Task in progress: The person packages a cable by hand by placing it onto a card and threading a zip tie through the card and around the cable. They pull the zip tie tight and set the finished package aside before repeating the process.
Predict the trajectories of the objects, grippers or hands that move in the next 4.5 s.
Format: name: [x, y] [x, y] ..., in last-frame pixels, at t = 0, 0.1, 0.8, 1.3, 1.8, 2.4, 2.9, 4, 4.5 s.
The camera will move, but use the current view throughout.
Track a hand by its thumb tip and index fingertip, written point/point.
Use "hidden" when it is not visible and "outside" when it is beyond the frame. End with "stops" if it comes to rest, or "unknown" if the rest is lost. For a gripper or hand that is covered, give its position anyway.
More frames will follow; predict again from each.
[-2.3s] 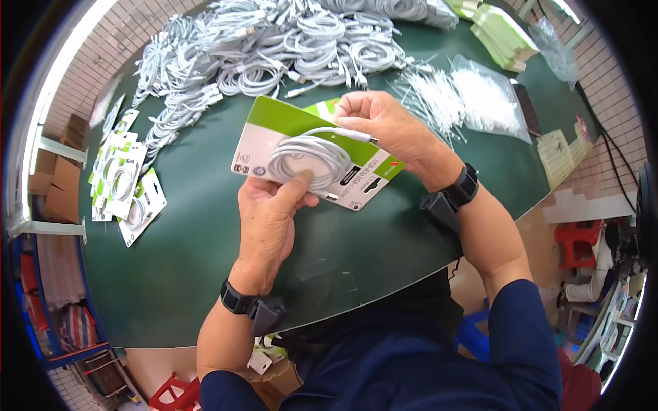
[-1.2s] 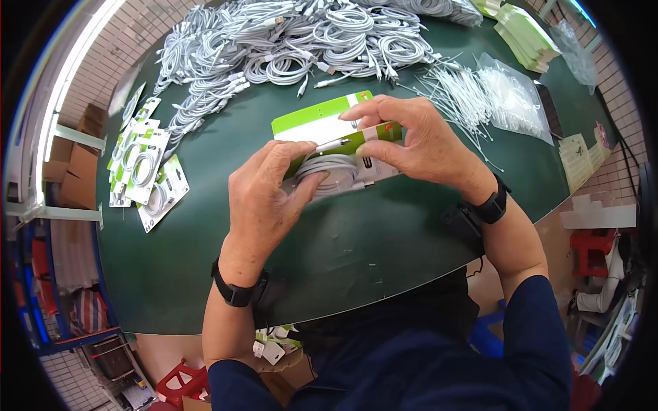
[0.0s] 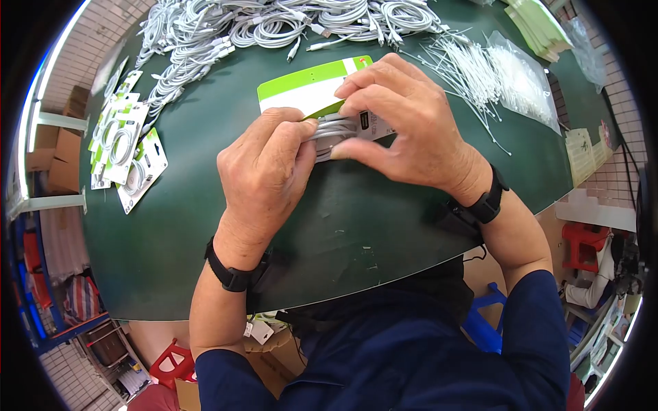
green and white packaging card: [339, 128] [331, 129] [330, 137] [360, 125] [380, 139] [398, 151] stops
coiled white USB cable: [333, 135] [334, 135] [332, 143] [339, 142] [364, 153] [379, 163] stops
white zip tie: hidden hidden [446, 86] [422, 84] [404, 74] [392, 81] [373, 85] [357, 111] [366, 147]
left hand: [307, 138]/[308, 130] [305, 138]/[306, 130] [303, 139]/[309, 133] [306, 145]/[309, 138] [329, 158]/[336, 149] [347, 165]/[356, 159] [343, 167]/[353, 157] stops
right hand: [346, 141]/[356, 112] [342, 145]/[347, 113] [348, 132]/[348, 113] [431, 90]/[435, 80] [410, 78]/[410, 72] [386, 74]/[383, 84] [365, 70]/[361, 70] [350, 112]/[351, 111] [356, 107]/[348, 119]

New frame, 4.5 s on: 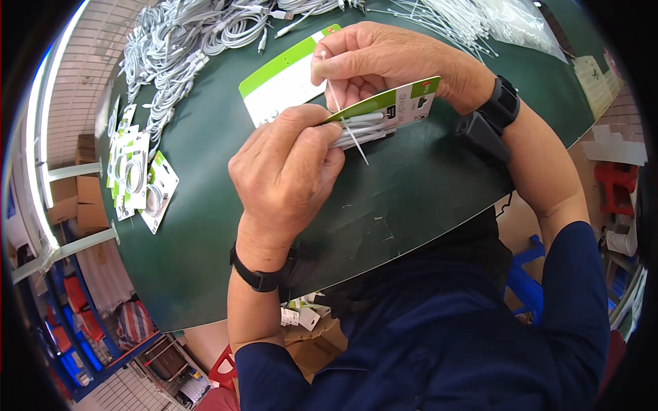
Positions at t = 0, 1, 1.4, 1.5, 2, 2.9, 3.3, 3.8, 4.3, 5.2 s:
green and white packaging card: [376, 111] [353, 137] [333, 151] [331, 151] [350, 160] [354, 158] [355, 157] [351, 156] [334, 156] [326, 153]
coiled white USB cable: [358, 130] [338, 148] [331, 142] [329, 142] [342, 153] [347, 154] [348, 153] [341, 153] [329, 154] [320, 155]
white zip tie: [342, 115] [307, 96] [306, 101] [305, 101] [311, 102] [310, 104] [313, 101] [311, 104] [331, 133] [319, 137]
left hand: [324, 137]/[327, 133] [313, 141]/[310, 126] [303, 137]/[304, 123] [302, 137]/[304, 123] [317, 144]/[318, 135] [327, 147]/[329, 136] [326, 144]/[325, 138] [317, 143]/[319, 124] [309, 144]/[316, 126] [297, 148]/[306, 128]
right hand: [318, 78]/[318, 92] [330, 64]/[319, 60] [335, 113]/[310, 101] [332, 114]/[309, 103] [315, 116]/[314, 103] [308, 102]/[312, 88] [305, 95]/[310, 86] [312, 107]/[299, 95] [338, 137]/[309, 142] [326, 134]/[322, 140]

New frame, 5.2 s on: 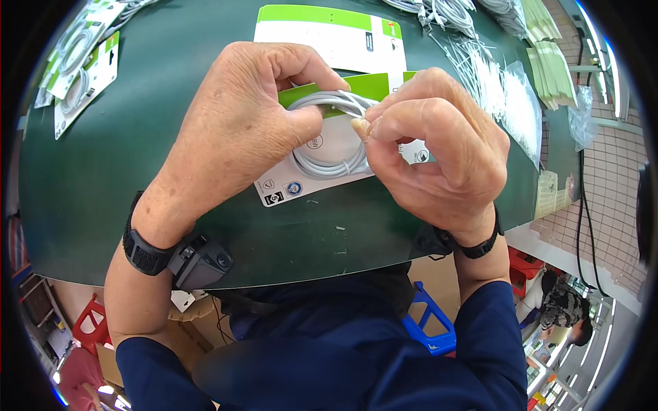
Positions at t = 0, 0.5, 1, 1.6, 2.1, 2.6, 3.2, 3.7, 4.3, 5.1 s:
green and white packaging card: [339, 136] [338, 135] [337, 137] [333, 138] [336, 140] [339, 132] [416, 162] [419, 161] [432, 194] [405, 157]
coiled white USB cable: [331, 134] [330, 133] [331, 133] [327, 135] [333, 136] [336, 131] [417, 176] [418, 173] [420, 202] [377, 163]
white zip tie: [352, 115] [350, 115] [354, 111] [344, 106] [347, 101] [349, 100] [371, 111] [368, 106] [388, 111] [380, 139]
left hand: [309, 110]/[334, 95] [307, 108]/[329, 97] [309, 108]/[332, 97] [310, 108]/[331, 95] [312, 113]/[336, 99] [313, 112]/[333, 92] [361, 167]/[367, 169] [364, 166]/[370, 164] [372, 194]/[375, 193] [352, 161]/[380, 161]
right hand: [368, 118]/[387, 125] [365, 118]/[385, 123] [365, 116]/[383, 126] [354, 129]/[367, 134] [355, 131]/[368, 136] [374, 121]/[377, 81] [376, 125]/[371, 132] [368, 125]/[381, 133] [405, 60]/[408, 71] [381, 131]/[376, 139]

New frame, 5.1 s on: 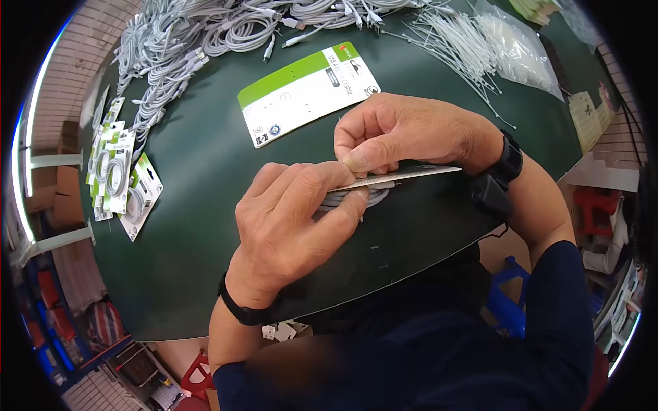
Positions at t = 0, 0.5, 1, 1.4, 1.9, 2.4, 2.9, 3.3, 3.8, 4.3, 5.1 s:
green and white packaging card: [382, 179] [384, 175] [381, 176] [393, 165] [382, 169] [391, 160] [304, 126] [311, 130] [319, 150] [313, 133] [304, 135]
coiled white USB cable: [360, 195] [360, 192] [365, 192] [376, 182] [354, 183] [369, 175] [296, 159] [297, 158] [320, 162] [299, 159] [298, 152]
white zip tie: [355, 175] [356, 173] [352, 161] [340, 136] [343, 143] [339, 122] [283, 138] hidden hidden hidden hidden
left hand: [344, 200]/[355, 196] [344, 197]/[354, 191] [339, 197]/[351, 191] [340, 190]/[362, 157] [353, 196]/[350, 166] [328, 180]/[364, 146] [283, 146]/[259, 111] [287, 146]/[276, 132] [293, 161]/[294, 158] [279, 150]/[276, 139] [277, 147]/[261, 126]
right hand: [348, 171]/[356, 174] [349, 166]/[363, 174] [343, 148]/[354, 154] [335, 131]/[337, 132] [336, 122]/[345, 125] [337, 94]/[343, 95] [329, 102]/[316, 52] [327, 114]/[310, 61] [332, 130]/[343, 126] [335, 107]/[309, 71] [321, 128]/[301, 108]

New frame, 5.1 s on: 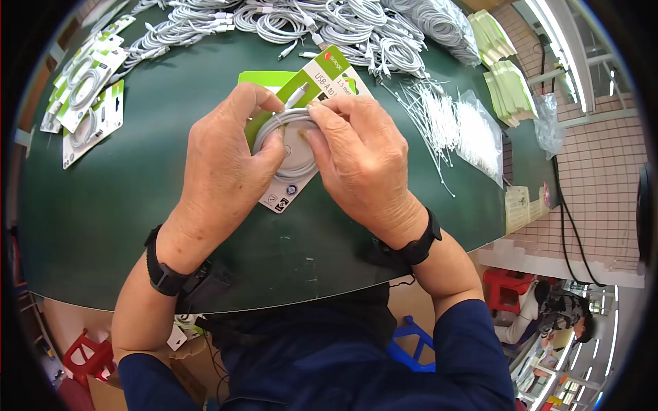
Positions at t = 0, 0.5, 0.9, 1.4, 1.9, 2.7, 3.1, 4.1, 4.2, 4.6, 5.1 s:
green and white packaging card: [301, 132] [299, 139] [300, 171] [308, 128] [314, 132] [287, 97] [308, 118] [279, 110] [275, 108] [266, 94] [287, 102]
coiled white USB cable: [289, 144] [287, 151] [300, 166] [305, 129] [313, 136] [285, 113] [309, 137] [294, 113] [289, 112] hidden hidden
white zip tie: hidden hidden hidden hidden hidden hidden hidden [387, 121] [386, 120] [374, 111] [378, 131]
left hand: [271, 131]/[272, 106] [277, 134]/[276, 119] [297, 156]/[303, 137] [292, 118]/[286, 89] [300, 115]/[307, 75] [261, 107]/[252, 81] [300, 138]/[284, 107] [273, 114]/[277, 85] [267, 112]/[273, 83] [257, 99]/[262, 76] [284, 124]/[267, 102]
right hand: [313, 134]/[315, 108] [310, 143]/[301, 118] [305, 170]/[277, 108] [315, 128]/[324, 82] [324, 123]/[330, 90] [407, 93]/[416, 81] [409, 111]/[409, 101] [395, 115]/[403, 108] [387, 125]/[394, 119] [382, 118]/[390, 116] [375, 106]/[358, 97]

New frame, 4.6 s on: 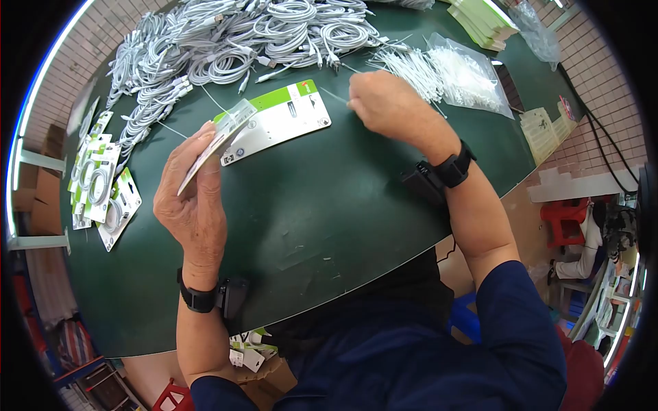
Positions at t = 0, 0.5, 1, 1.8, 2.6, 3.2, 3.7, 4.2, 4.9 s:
green and white packaging card: [218, 144] [240, 140] [236, 143] [232, 146] [233, 158] [275, 179] [261, 186] [261, 179] [251, 160]
coiled white USB cable: hidden hidden hidden hidden hidden [280, 196] [266, 188] [267, 182] [258, 166]
white zip tie: [342, 100] [326, 125] [311, 125] [308, 167] [292, 171] [269, 189] [251, 168] [270, 164] [262, 191]
left hand: [212, 152]/[210, 131] [247, 157]/[222, 149] [256, 162]/[225, 164] [259, 170]/[232, 173] [271, 188]/[247, 183] [260, 186]/[243, 172] [218, 150]/[233, 139] [251, 165]/[246, 134] [228, 158]/[224, 128]
right hand: [352, 102]/[360, 97] [307, 107]/[296, 104] [303, 128]/[288, 120] [285, 185]/[278, 172] [286, 180]/[271, 174] [293, 136]/[268, 123] [277, 182]/[262, 177] [279, 161]/[274, 161] [268, 212]/[276, 205]

